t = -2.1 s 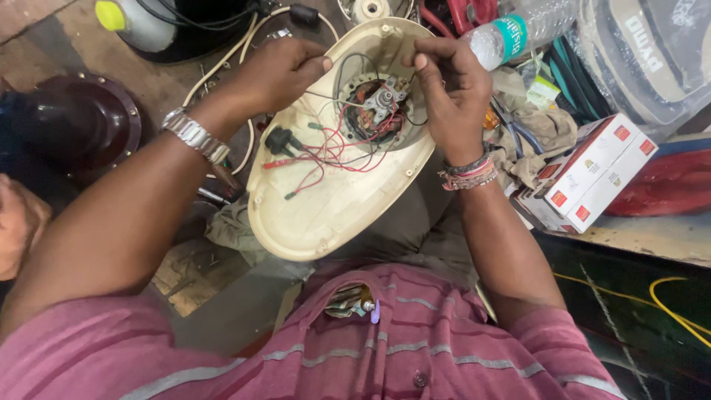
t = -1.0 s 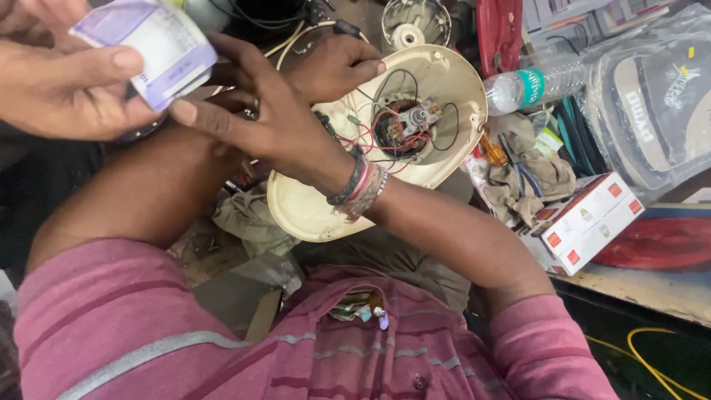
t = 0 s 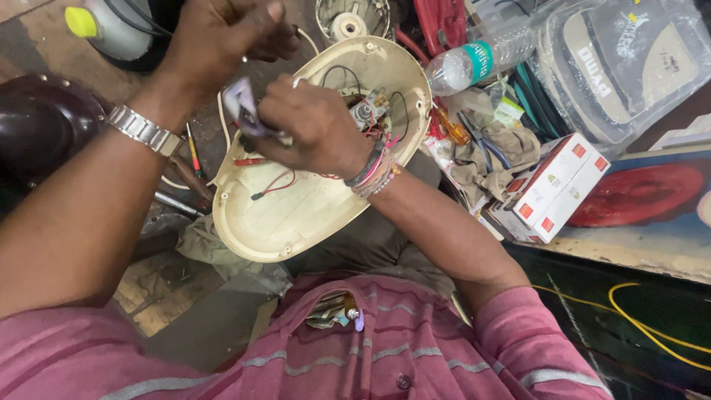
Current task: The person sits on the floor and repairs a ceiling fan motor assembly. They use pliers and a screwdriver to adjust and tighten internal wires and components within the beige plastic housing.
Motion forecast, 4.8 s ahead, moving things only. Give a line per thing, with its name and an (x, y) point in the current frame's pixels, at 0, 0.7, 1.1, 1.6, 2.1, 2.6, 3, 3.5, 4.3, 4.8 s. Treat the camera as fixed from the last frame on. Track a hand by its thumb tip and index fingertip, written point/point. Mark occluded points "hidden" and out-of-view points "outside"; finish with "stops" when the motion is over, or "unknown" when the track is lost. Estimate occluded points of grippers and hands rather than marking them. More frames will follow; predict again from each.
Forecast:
folded purple banknotes: (247, 109) (243, 44) (262, 74) (247, 79) (225, 93) (166, 138) (183, 136) (204, 148) (181, 155) (196, 167)
orange-handled screwdriver: (449, 123) (449, 123) (449, 123) (449, 123) (449, 123) (449, 123) (449, 123) (459, 122) (476, 114) (519, 80)
left hand: (272, 10)/(284, 30) (245, 58)/(247, 44) (263, 103)/(268, 89) (255, 68)/(250, 51) (227, 82)/(225, 71) (216, 126)/(221, 121) (207, 127)/(216, 123) (208, 137)/(212, 136) (201, 149)/(205, 134) (218, 149)/(221, 135)
right hand: (257, 137)/(276, 119) (291, 59)/(301, 22) (297, 60)/(304, 22) (295, 57)/(301, 23) (298, 58)/(303, 26) (476, 56)/(491, 44) (469, 134)/(476, 124) (461, 140)/(470, 124) (481, 124)/(498, 107) (495, 87)/(571, 60)

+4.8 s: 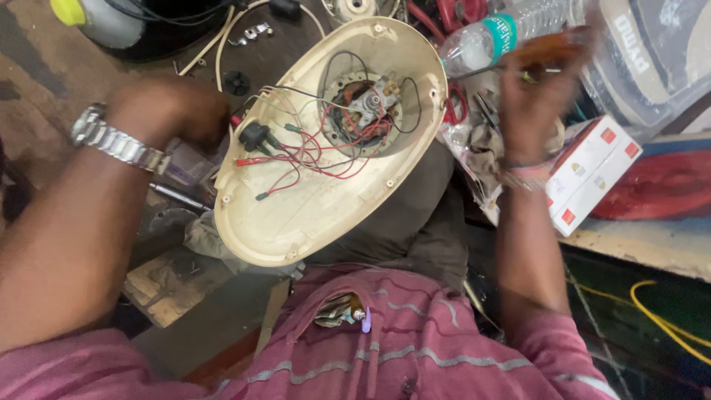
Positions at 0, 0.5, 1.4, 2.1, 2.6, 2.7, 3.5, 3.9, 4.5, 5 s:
folded purple banknotes: (189, 164) (182, 180) (197, 163) (197, 162) (194, 161) (196, 161) hidden hidden hidden hidden
orange-handled screwdriver: (539, 53) (401, 37) (376, 50) (356, 49) (331, 76) (331, 68) (332, 68) (325, 48) (331, 62) (334, 87)
right hand: (511, 57)/(601, 23) (383, 63)/outside (357, 72)/(401, 10) (327, 74)/(354, 3) (322, 99)/(308, 26) (336, 90)/(312, 28) (319, 90)/(295, 22) (315, 80)/(292, 2) (318, 91)/(309, 18) (319, 75)/(342, 45)

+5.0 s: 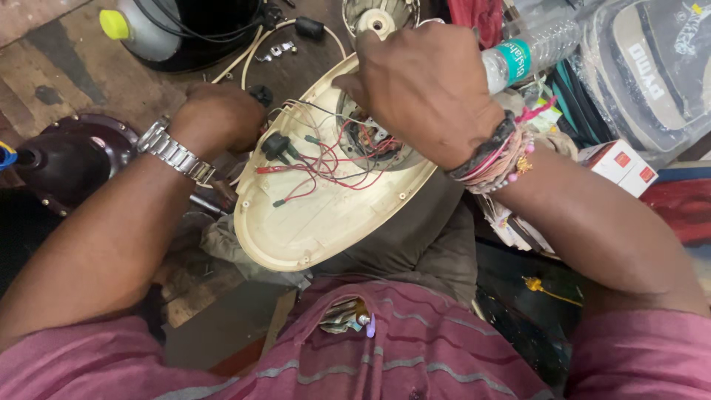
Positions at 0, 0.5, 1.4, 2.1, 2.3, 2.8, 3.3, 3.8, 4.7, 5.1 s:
orange-handled screwdriver: (364, 102) (371, 101) (368, 106) (368, 106) (368, 106) (378, 85) (378, 86) (377, 89) (362, 107) (355, 108)
right hand: (351, 91)/(374, 66) (363, 82)/(390, 53) (362, 89)/(381, 58) (358, 105)/(369, 77) (357, 94)/(385, 63) (383, 86)/(379, 60) (383, 88)/(380, 63) (378, 94)/(380, 62) (365, 106)/(369, 81) (363, 100)/(352, 73)

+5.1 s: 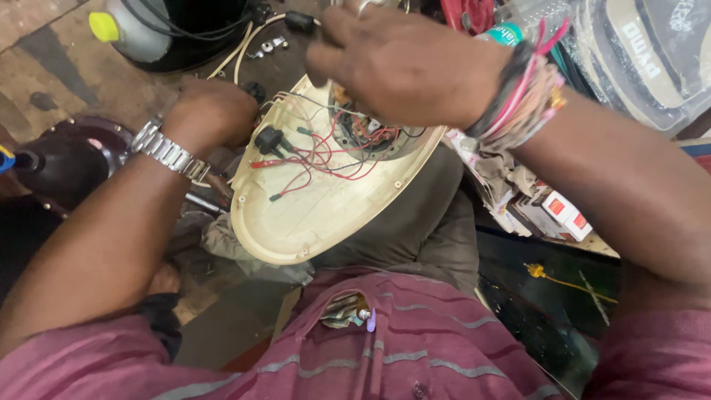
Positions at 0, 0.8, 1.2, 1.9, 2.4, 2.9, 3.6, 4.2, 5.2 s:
right hand: (349, 88)/(336, 60) (331, 86)/(345, 53) (346, 85)/(375, 63) (336, 88)/(335, 57) (341, 76)/(356, 44) (337, 87)/(356, 64) (331, 89)/(351, 71) (354, 95)/(356, 75) (357, 90)/(362, 74)

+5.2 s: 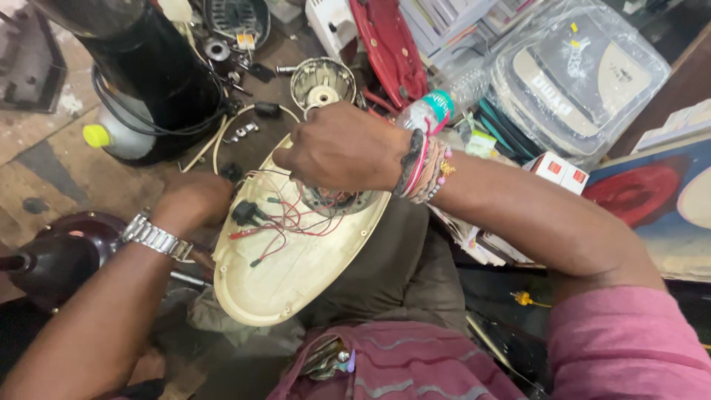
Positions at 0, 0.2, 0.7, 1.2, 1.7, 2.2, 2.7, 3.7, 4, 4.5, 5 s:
orange-handled screwdriver: hidden hidden (348, 127) (447, 202) (419, 168) (425, 166) stops
left hand: (219, 208)/(219, 204) (217, 207)/(217, 203) (221, 203)/(216, 201) (217, 201)/(218, 198) (218, 201)/(213, 201) (216, 201)/(215, 201) (215, 196)/(204, 194) (203, 196)/(194, 187) (205, 192)/(198, 187) stops
right hand: (303, 165)/(306, 152) (299, 153)/(308, 143) (370, 146)/(363, 125) (453, 213)/(456, 193) (420, 172)/(420, 153) (353, 163)/(347, 147) (341, 173)/(335, 162) (334, 176)/(335, 169) (334, 161)/(332, 146) (378, 170)/(377, 155) (340, 172)/(333, 164)

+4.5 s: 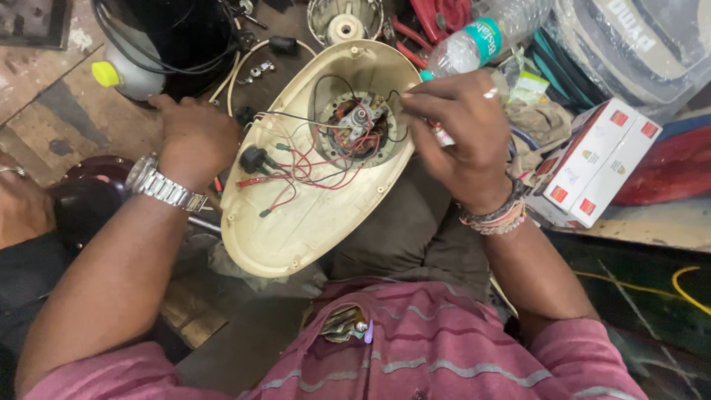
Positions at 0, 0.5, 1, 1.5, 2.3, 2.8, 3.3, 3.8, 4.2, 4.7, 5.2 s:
folded purple banknotes: hidden hidden hidden (202, 172) (179, 161) (176, 162) (172, 171) (188, 169) (189, 175) (198, 179) (196, 174)
left hand: (223, 139)/(218, 135) (220, 134)/(216, 132) (220, 133)/(215, 134) (209, 135)/(211, 136) (190, 147)/(177, 138) (181, 146)/(169, 137) (182, 155)/(178, 141) (202, 149)/(199, 137) (201, 155)/(198, 147) (210, 152)/(204, 142) (215, 150)/(205, 138)
right hand: (407, 117)/(407, 98) (363, 118)/(356, 108) (385, 141)/(389, 122) (405, 182)/(418, 169) (392, 192)/(397, 180) (392, 194)/(397, 181) (397, 189)/(405, 168) (425, 228)/(345, 194) (388, 279)/(296, 215) (479, 155)/(460, 137) (415, 93)/(440, 39)

